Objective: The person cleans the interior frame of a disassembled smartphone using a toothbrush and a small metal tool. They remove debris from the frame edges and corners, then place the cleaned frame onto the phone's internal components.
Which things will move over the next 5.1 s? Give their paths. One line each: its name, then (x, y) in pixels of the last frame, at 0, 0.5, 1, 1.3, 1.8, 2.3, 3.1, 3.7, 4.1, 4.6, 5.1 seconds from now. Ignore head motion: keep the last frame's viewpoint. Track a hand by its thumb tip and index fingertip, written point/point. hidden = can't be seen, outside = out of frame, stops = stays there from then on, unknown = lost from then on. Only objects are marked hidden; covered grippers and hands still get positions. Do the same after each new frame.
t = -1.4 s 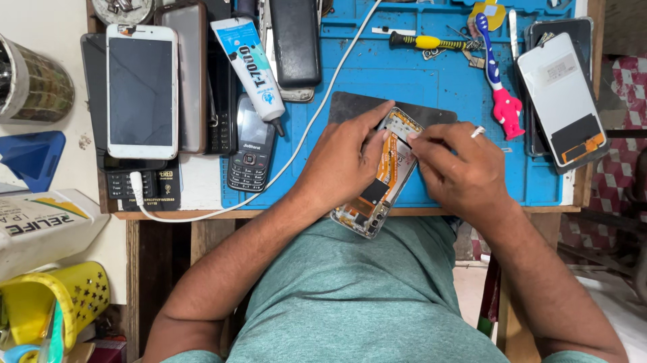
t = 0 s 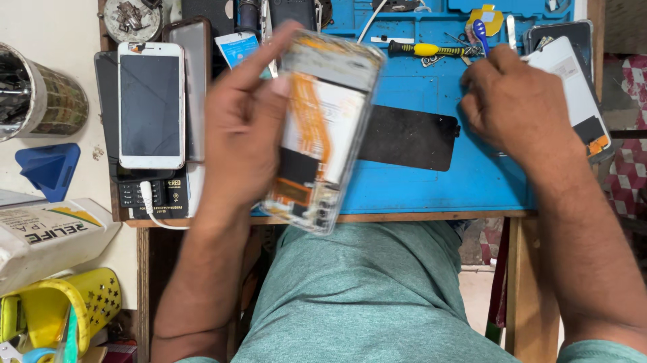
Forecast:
disassembled smartphone frame with orange flex cables: (321, 131) (220, 139) (279, 144) (285, 148) (334, 178) (354, 181) (351, 182) (348, 178) (349, 188) (353, 191) (374, 181)
yellow and black screwdriver: (425, 49) (423, 46) (467, 17) (495, 27) (402, 63) stops
white-backed display panel with orange connector: (572, 96) hidden hidden hidden (541, 83) (554, 119) (438, 116) stops
small phone circuit board: (545, 42) (545, 42) (545, 42) (545, 42) (545, 42) (545, 42) (553, 60) (430, 107) stops
left hand: (289, 85)/(291, 39) (189, 73)/(220, 43) (256, 82)/(284, 48) (267, 90)/(290, 55) (352, 150)/(362, 95) (377, 158)/(384, 110) (375, 160)/(382, 113) (369, 154)/(375, 110) (376, 170)/(380, 127) (384, 175)/(386, 126) (398, 166)/(406, 124)
right hand: (468, 93)/(472, 82) (448, 58)/(451, 46) (471, 42)/(475, 32) (510, 24)/(510, 20) (497, 84)/(521, 60) (531, 168)/(600, 125) (548, 87)/(573, 63) (510, 107)/(558, 75) (530, 120)/(596, 86) (524, 122)/(601, 86) (486, 148)/(513, 123)

